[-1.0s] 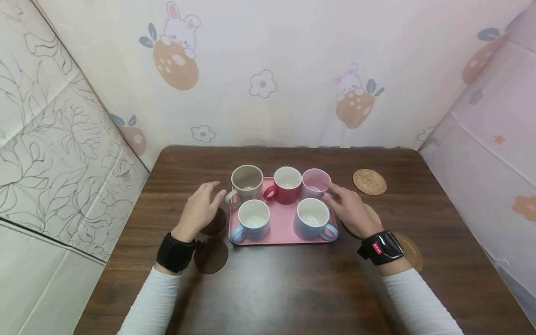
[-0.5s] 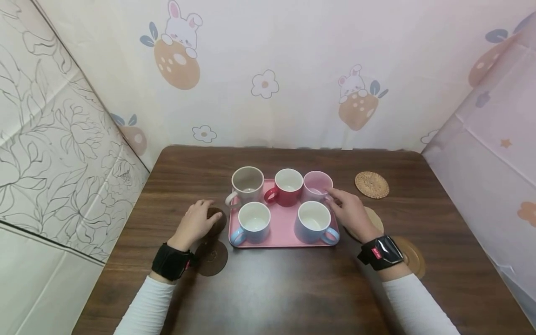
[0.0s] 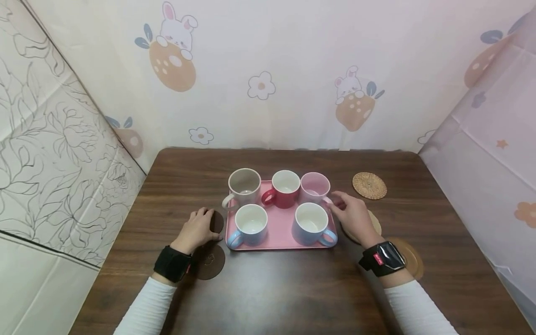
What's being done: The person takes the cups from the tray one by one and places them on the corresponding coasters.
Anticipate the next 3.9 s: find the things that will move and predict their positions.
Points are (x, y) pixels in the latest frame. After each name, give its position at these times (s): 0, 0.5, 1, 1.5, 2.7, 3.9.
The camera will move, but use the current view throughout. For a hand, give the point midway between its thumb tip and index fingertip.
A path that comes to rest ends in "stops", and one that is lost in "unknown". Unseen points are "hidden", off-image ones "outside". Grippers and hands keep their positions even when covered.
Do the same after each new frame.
dark brown round coaster: (210, 223) (210, 223) (211, 223) (203, 198) (206, 165) (208, 168)
left hand: (225, 224) (224, 223) (224, 221) (215, 195) (217, 164) (219, 166)

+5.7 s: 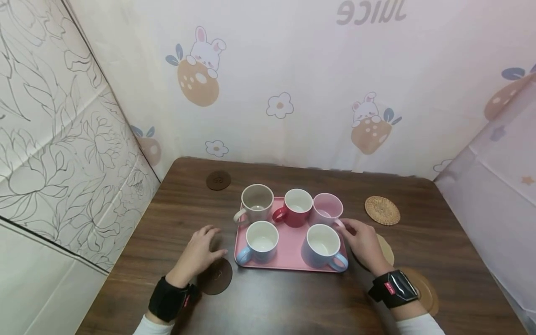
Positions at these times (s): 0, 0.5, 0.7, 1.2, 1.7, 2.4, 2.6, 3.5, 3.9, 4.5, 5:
dark brown round coaster: (214, 276) (214, 276) (215, 274) (215, 272) (215, 271) (217, 263) (216, 254) (210, 200) (221, 180) (245, 172) (253, 178)
left hand: (230, 241) (234, 263) (235, 271) (232, 274) (231, 273) (232, 264) (230, 255) (222, 202) (231, 181) (256, 174) (264, 179)
right hand: (346, 226) (353, 241) (353, 245) (351, 249) (351, 251) (353, 252) (352, 249) (347, 231) stops

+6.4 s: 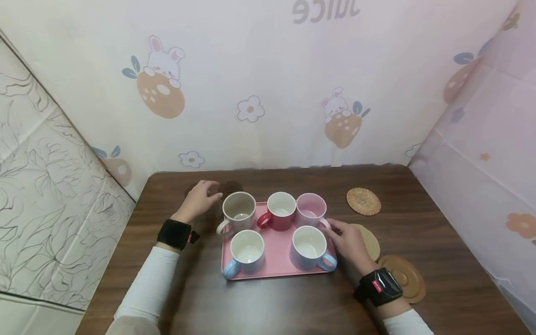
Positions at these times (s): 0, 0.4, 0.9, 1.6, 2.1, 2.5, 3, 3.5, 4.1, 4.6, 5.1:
left hand: (228, 189) (217, 205) (221, 221) (232, 226) stops
right hand: (332, 226) (333, 225) (333, 225) (332, 226) (332, 226) (332, 225) (347, 216) (359, 197) stops

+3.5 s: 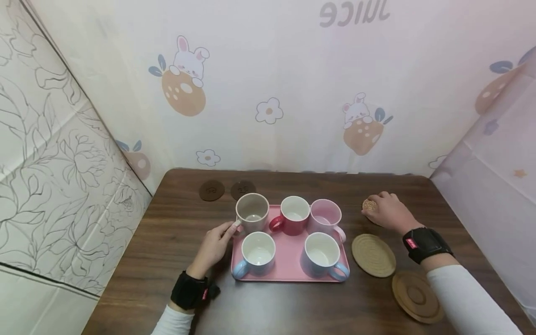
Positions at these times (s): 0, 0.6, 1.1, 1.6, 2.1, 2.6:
patterned cork coaster: (379, 208) (378, 208) (378, 210) (377, 212) (354, 194) (318, 174)
right hand: (375, 206) (377, 207) (379, 207) (377, 208) (355, 191) (319, 174)

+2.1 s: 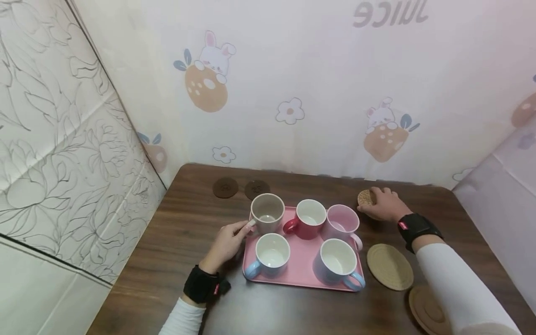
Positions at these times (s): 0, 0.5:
patterned cork coaster: (373, 201) (336, 178)
right hand: (374, 198) (337, 178)

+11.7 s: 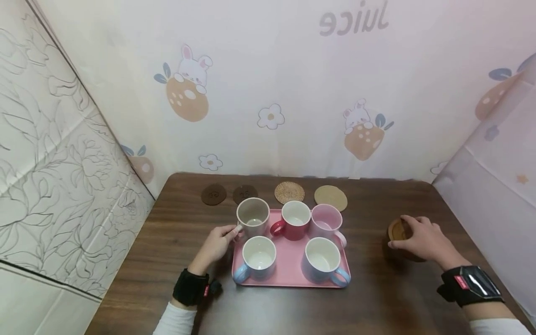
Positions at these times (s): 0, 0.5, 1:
brown wooden coaster: (410, 238) (392, 212) (375, 200)
right hand: (407, 232) (391, 208) (375, 198)

